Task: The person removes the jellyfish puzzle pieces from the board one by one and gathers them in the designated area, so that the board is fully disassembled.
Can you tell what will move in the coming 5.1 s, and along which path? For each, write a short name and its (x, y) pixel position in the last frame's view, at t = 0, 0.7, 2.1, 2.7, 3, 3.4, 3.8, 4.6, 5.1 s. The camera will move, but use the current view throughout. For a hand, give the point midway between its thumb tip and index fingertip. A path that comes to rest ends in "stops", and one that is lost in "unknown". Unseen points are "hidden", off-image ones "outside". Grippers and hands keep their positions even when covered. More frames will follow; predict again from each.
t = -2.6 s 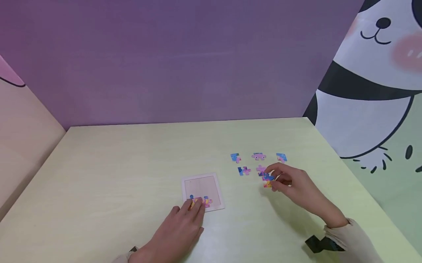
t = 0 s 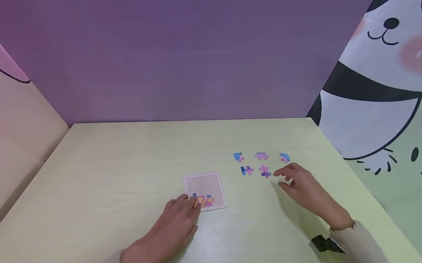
pink and orange edge puzzle piece: (207, 201) (207, 201) (206, 202) (206, 202) (206, 201) (206, 200) (213, 193) (244, 184) (262, 181)
right hand: (281, 178) (228, 188) (214, 201) (214, 200) (214, 200) (214, 198) (221, 193) (251, 183) (267, 180)

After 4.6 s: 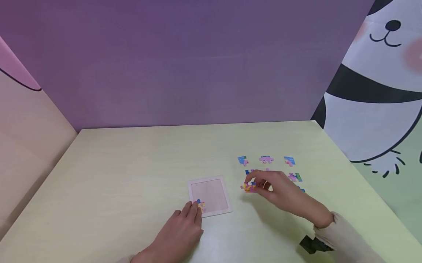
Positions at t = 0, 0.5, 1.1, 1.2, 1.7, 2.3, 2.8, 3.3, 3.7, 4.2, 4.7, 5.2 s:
pink and orange edge puzzle piece: (249, 187) (266, 184) (273, 188) stops
left hand: (205, 212) (206, 213) (206, 213) (206, 212) (205, 212) (206, 214) (204, 216) (204, 215) (203, 216) (204, 202) stops
right hand: (255, 187) (272, 184) (279, 184) (280, 184) (280, 187) (277, 182) (266, 184) (244, 187) (222, 193) (211, 203) stops

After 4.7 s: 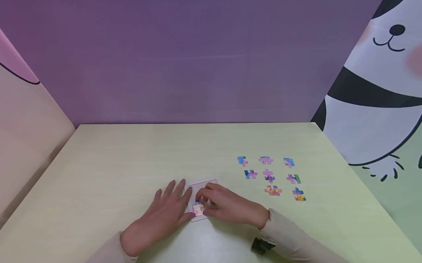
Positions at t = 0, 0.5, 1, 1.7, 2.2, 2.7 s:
yellow corner puzzle piece with blue tab: (198, 209) (199, 208) (198, 210) (203, 205) (218, 196) hidden
right hand: (209, 205) (209, 204) (208, 205) (213, 198) (228, 191) unknown

